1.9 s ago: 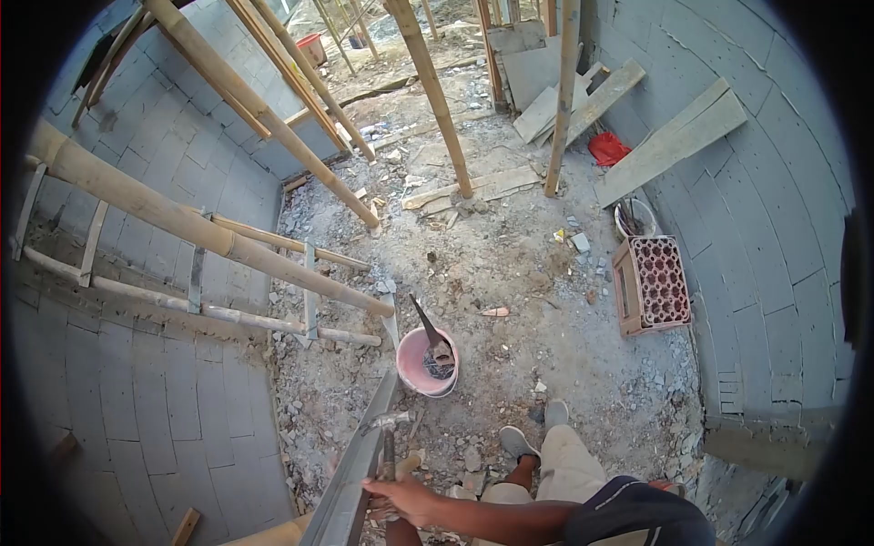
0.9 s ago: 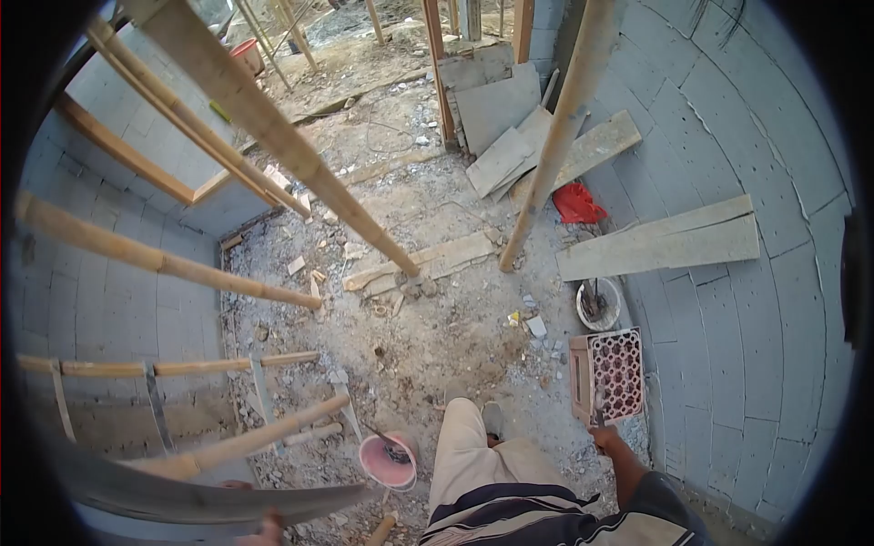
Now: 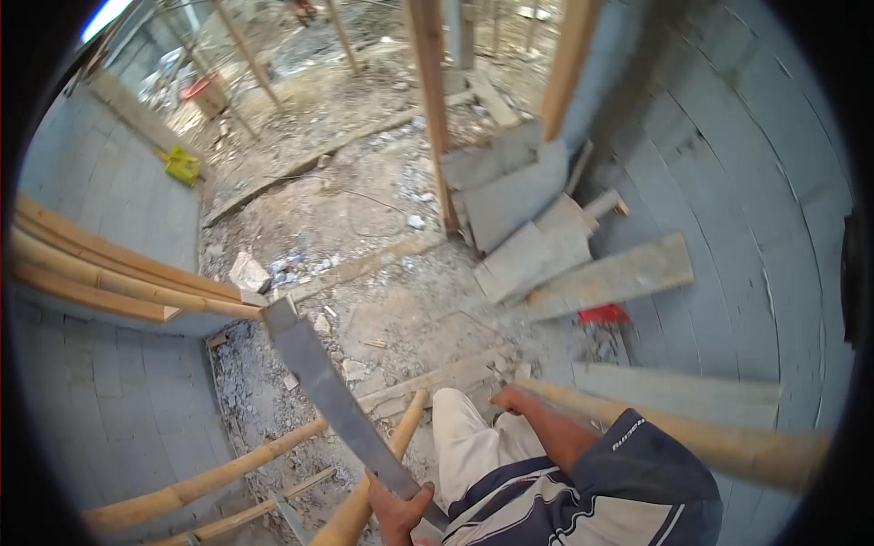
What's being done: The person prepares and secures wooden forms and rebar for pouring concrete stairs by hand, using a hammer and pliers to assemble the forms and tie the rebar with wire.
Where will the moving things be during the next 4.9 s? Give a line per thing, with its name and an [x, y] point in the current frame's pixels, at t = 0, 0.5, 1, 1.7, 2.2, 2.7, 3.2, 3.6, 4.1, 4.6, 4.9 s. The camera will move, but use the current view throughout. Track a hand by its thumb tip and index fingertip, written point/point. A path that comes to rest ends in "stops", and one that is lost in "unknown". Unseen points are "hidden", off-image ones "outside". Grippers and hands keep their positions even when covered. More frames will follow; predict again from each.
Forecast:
long grey metal channel: [348, 416] [222, 346] [165, 226] [129, 139] [133, 110] [149, 92] [137, 96] [135, 107] [147, 106] [151, 106] [147, 117]
claw hammer: [508, 400] [432, 277] [356, 144] [285, 120] [256, 116] [233, 101] [218, 96] [209, 93] [175, 97] [184, 91] [171, 99]
left hand: [424, 486]/[393, 473] [284, 349]/[269, 352] [206, 215]/[194, 221] [142, 129]/[128, 144] [149, 102]/[141, 108] [158, 88]/[154, 91] [146, 91]/[141, 96] [145, 102]/[141, 107] [149, 106]/[147, 109] [150, 108]/[150, 111] [145, 119]/[145, 122]
right hand: [483, 405]/[503, 411] [425, 284]/[448, 285] [355, 154]/[367, 155] [283, 127]/[289, 120] [255, 118]/[258, 114] [233, 101]/[232, 103] [215, 105]/[216, 104] [208, 94]/[210, 93] [175, 95]/[178, 94] [182, 96]/[184, 95] [170, 100]/[171, 98]

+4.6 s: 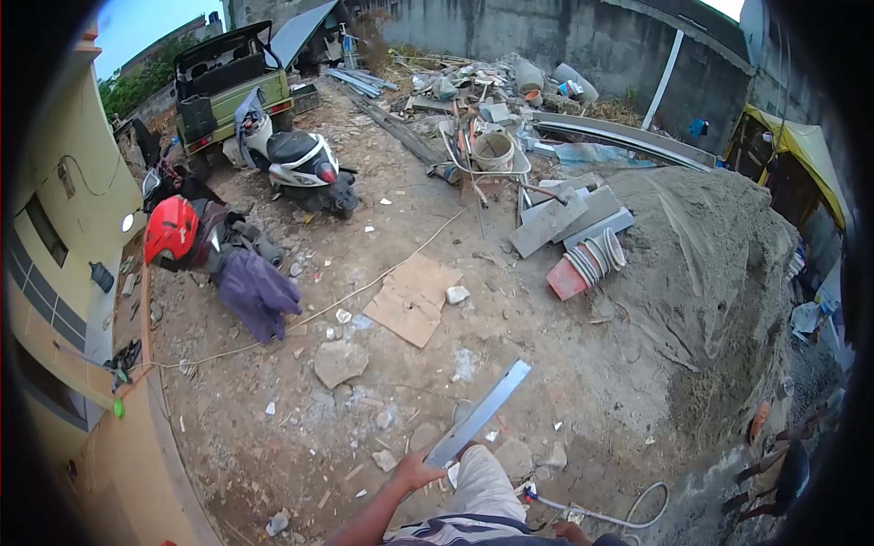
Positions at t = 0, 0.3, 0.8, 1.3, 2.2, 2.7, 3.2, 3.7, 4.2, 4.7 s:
long grey metal channel: [467, 426] [423, 352] [394, 212] [376, 131] [359, 48] [361, 27] hidden hidden hidden hidden
claw hammer: [567, 517] [538, 428] [478, 258] [457, 187] [434, 122] [430, 105] [426, 78] [412, 65] stops
left hand: [446, 474]/[438, 448] [404, 386]/[398, 371] [388, 228]/[382, 230] [381, 138]/[376, 142] [371, 52]/[360, 53] [373, 31]/[364, 28] [412, 78]/[410, 85] [416, 62]/[417, 64] [416, 63]/[416, 65] [421, 69]/[420, 71]
right hand: [547, 524]/[550, 534] [530, 433]/[536, 444] [476, 265]/[486, 270] [458, 198]/[459, 203] [431, 122]/[434, 122] [427, 106]/[429, 106] [423, 77]/[423, 79] [408, 65]/[410, 70] [404, 78]/[404, 83] [403, 73]/[404, 77]

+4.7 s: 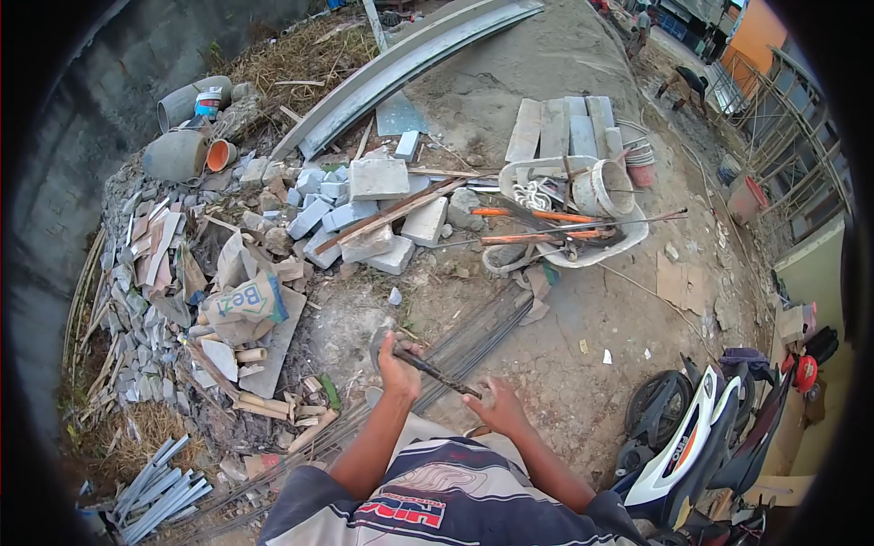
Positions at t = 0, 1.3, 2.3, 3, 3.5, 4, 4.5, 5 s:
claw hammer: [423, 367] [729, 253] [749, 179] [734, 139] [710, 105] [690, 80] [670, 60] [661, 44]
left hand: [383, 335]/[395, 340] [727, 252]/[727, 250] [752, 180]/[750, 182] [736, 139]/[735, 141] [714, 107]/[713, 108] [691, 80]/[691, 81] [673, 60]/[672, 62] [664, 45]/[663, 47]
right hand: [470, 396]/[484, 385] [667, 394]/[663, 400] [731, 271]/[730, 278] [738, 199]/[738, 203] [717, 155]/[716, 158] [700, 122]/[701, 126] [677, 70]/[676, 73] [670, 56]/[670, 59]

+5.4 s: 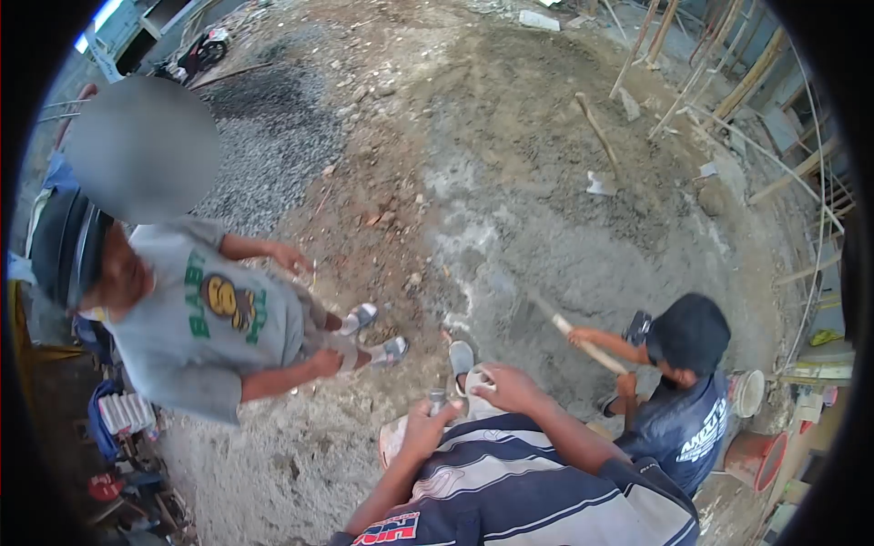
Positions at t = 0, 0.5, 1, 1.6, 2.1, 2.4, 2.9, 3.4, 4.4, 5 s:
claw hammer: [437, 404] [385, 119] [390, 27] outside [441, 0] outside outside outside outside outside
left hand: [456, 406]/[454, 414] [347, 111]/[356, 121] [364, 24]/[368, 29] outside outside [337, 25]/[333, 31] [346, 6]/[344, 11] outside outside outside
right hand: [475, 392]/[483, 374] [418, 119]/[428, 111] [414, 26]/[424, 22] outside [435, 2]/[439, 5] outside outside outside outside outside

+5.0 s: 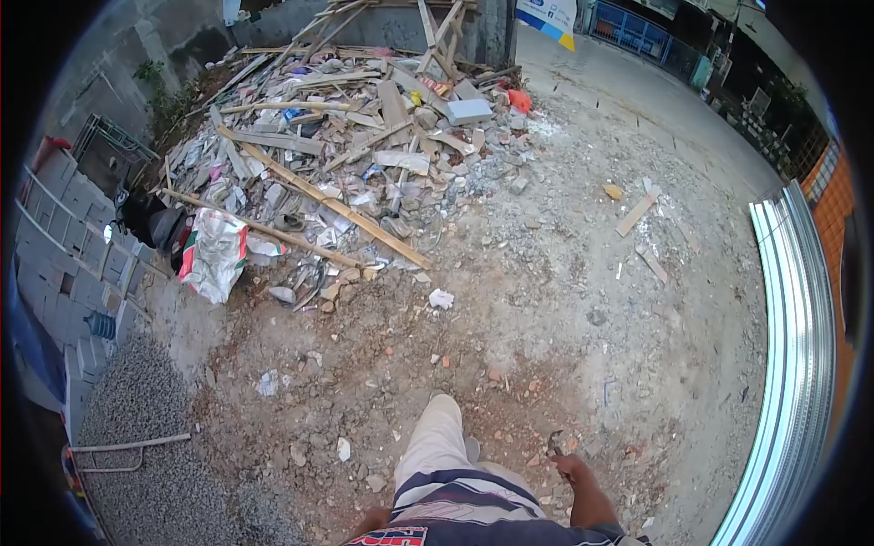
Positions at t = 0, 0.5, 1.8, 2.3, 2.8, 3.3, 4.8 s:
claw hammer: [559, 453] [553, 313] [474, 165] [460, 166] [464, 168] [453, 164] [502, 174]
grey plywood board with a broken edge: [402, 161] [402, 161] [402, 159] [412, 170] [402, 165] [402, 165] [383, 92]
left hand: [399, 519]/[395, 512] [389, 228]/[387, 227] [400, 158]/[398, 154] [387, 167]/[388, 165] [388, 158]/[387, 152] [382, 149]/[377, 148] [378, 95]/[376, 97]
right hand: [550, 461]/[558, 473] [543, 316]/[553, 330] [468, 165]/[473, 166] [454, 167]/[460, 167] [459, 170]/[463, 170] [447, 165]/[452, 165] [498, 176]/[502, 184]

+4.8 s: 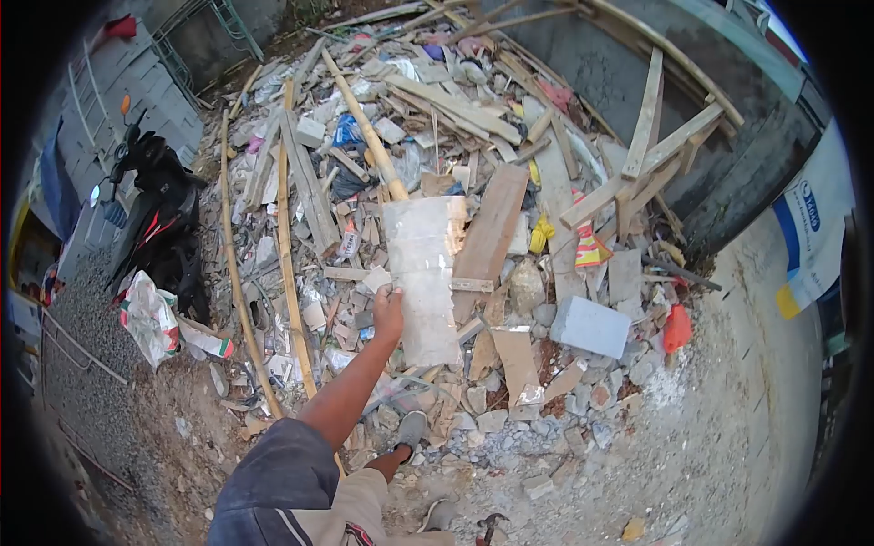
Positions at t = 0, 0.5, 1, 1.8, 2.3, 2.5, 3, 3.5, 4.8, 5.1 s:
claw hammer: [489, 531] outside outside outside hidden hidden hidden hidden hidden hidden
grey plywood board with a broken edge: [423, 281] [306, 473] outside hidden hidden hidden hidden hidden hidden hidden
left hand: [401, 288]/[400, 286] [300, 485]/[316, 476] outside unknown
right hand: [474, 538]/[470, 543] outside outside outside unknown

